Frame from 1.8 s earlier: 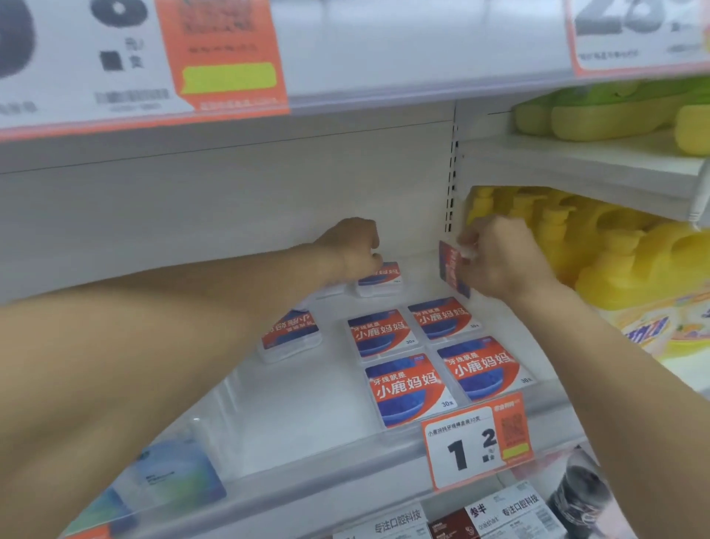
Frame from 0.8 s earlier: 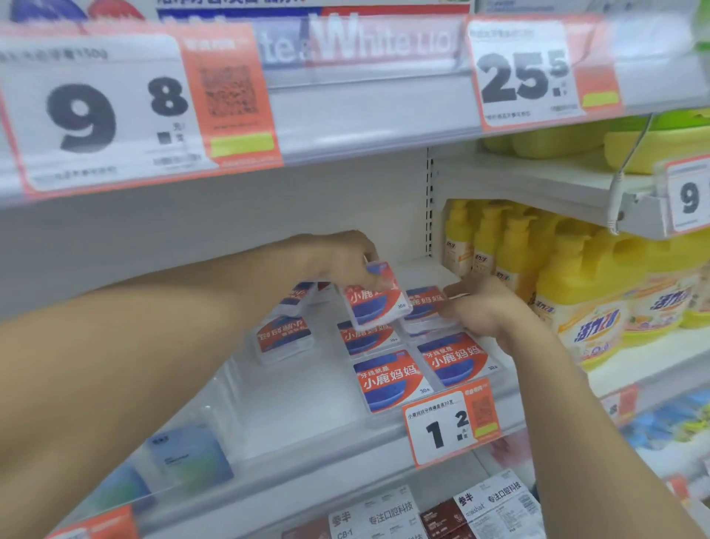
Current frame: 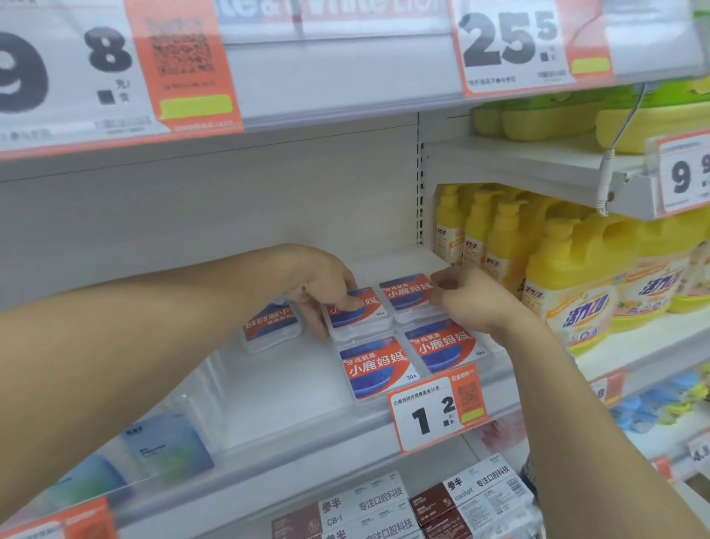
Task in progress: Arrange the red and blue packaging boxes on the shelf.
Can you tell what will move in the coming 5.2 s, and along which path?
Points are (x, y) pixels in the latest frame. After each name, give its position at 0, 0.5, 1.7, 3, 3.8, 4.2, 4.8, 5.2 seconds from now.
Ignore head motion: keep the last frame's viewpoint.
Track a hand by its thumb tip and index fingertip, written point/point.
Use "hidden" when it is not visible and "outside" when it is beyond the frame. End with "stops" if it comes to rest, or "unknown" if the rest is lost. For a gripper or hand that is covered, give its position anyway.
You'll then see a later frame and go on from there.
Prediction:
red and blue floss box: (271, 323) (271, 323) (246, 295) (439, 338) (437, 340) (432, 342) (437, 333) (438, 335)
red and blue floss box: (276, 283) (275, 282) (208, 239) (376, 356) (358, 313) (361, 337) (379, 349) (380, 350)
left hand: (360, 309)/(354, 299) (310, 245)/(304, 238) (210, 277)/(197, 203) (428, 382)/(342, 323) (329, 309)/(332, 284) (346, 316)/(326, 302) (375, 338)/(356, 309) (379, 337)/(346, 314)
right hand: (429, 287)/(428, 275) (403, 241)/(409, 225) (262, 292)/(273, 256) (434, 345)/(444, 281) (356, 287)/(363, 262) (385, 298)/(412, 310) (406, 298)/(408, 281) (402, 302)/(410, 283)

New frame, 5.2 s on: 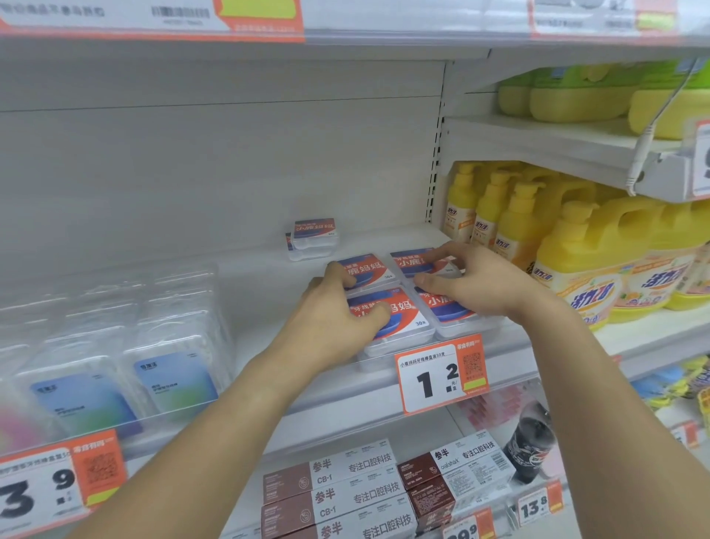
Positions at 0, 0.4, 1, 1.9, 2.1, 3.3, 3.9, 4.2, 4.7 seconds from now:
red and blue floss box: (447, 306) (449, 303) (451, 302) (449, 301) (451, 301) hidden (458, 318) stops
red and blue floss box: (389, 316) (386, 317) (386, 317) (386, 317) (385, 316) (391, 332) stops
red and blue floss box: (314, 231) (314, 231) (314, 231) (314, 231) (314, 231) (307, 210) (446, 223) (451, 245) (453, 275)
red and blue floss box: (308, 250) (308, 250) (308, 250) (308, 250) (308, 250) (308, 250) (315, 241) (311, 218) (414, 296)
left hand: (389, 303)/(357, 279) (384, 240)/(358, 231) (406, 259)/(396, 259) (396, 240)/(372, 220) (417, 353)/(369, 297) (261, 239)/(267, 234) (309, 259)/(307, 236) (296, 205)/(293, 208) (401, 310)/(408, 287)
right hand: (414, 272)/(422, 255) (423, 271)/(425, 255) (457, 355)/(427, 280) (462, 301)/(460, 262) (464, 305)/(471, 288) (304, 224)/(330, 191) (456, 207)/(465, 193) (457, 238)/(469, 215) (458, 278)/(471, 247)

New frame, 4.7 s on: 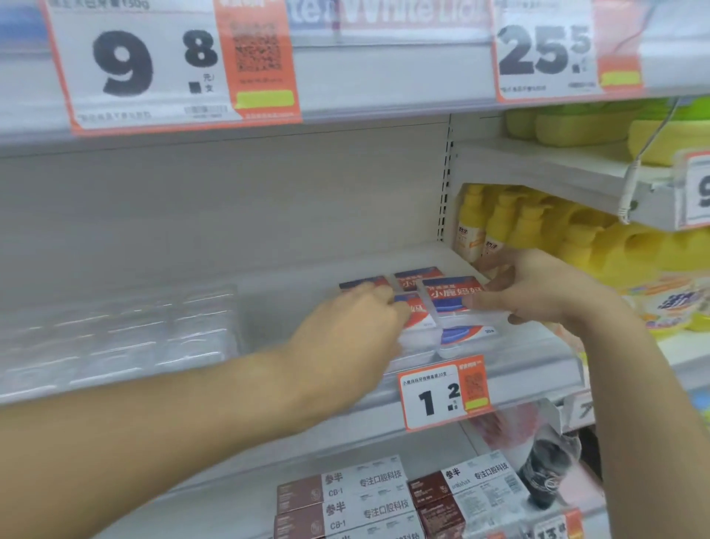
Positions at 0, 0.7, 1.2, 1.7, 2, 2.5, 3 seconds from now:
red and blue floss box: (413, 318) (391, 321) stops
left hand: (401, 330)/(409, 309) (401, 354)/(385, 324) (375, 287)/(349, 276) (381, 293)/(366, 289) (377, 288)/(358, 288) (393, 364)/(371, 311) (383, 361)/(369, 309)
right hand: (459, 299)/(474, 269) (467, 319)/(466, 286) (443, 260)/(440, 261) (449, 246)/(435, 281) (448, 245)/(436, 281) (477, 358)/(453, 287) (466, 358)/(451, 285)

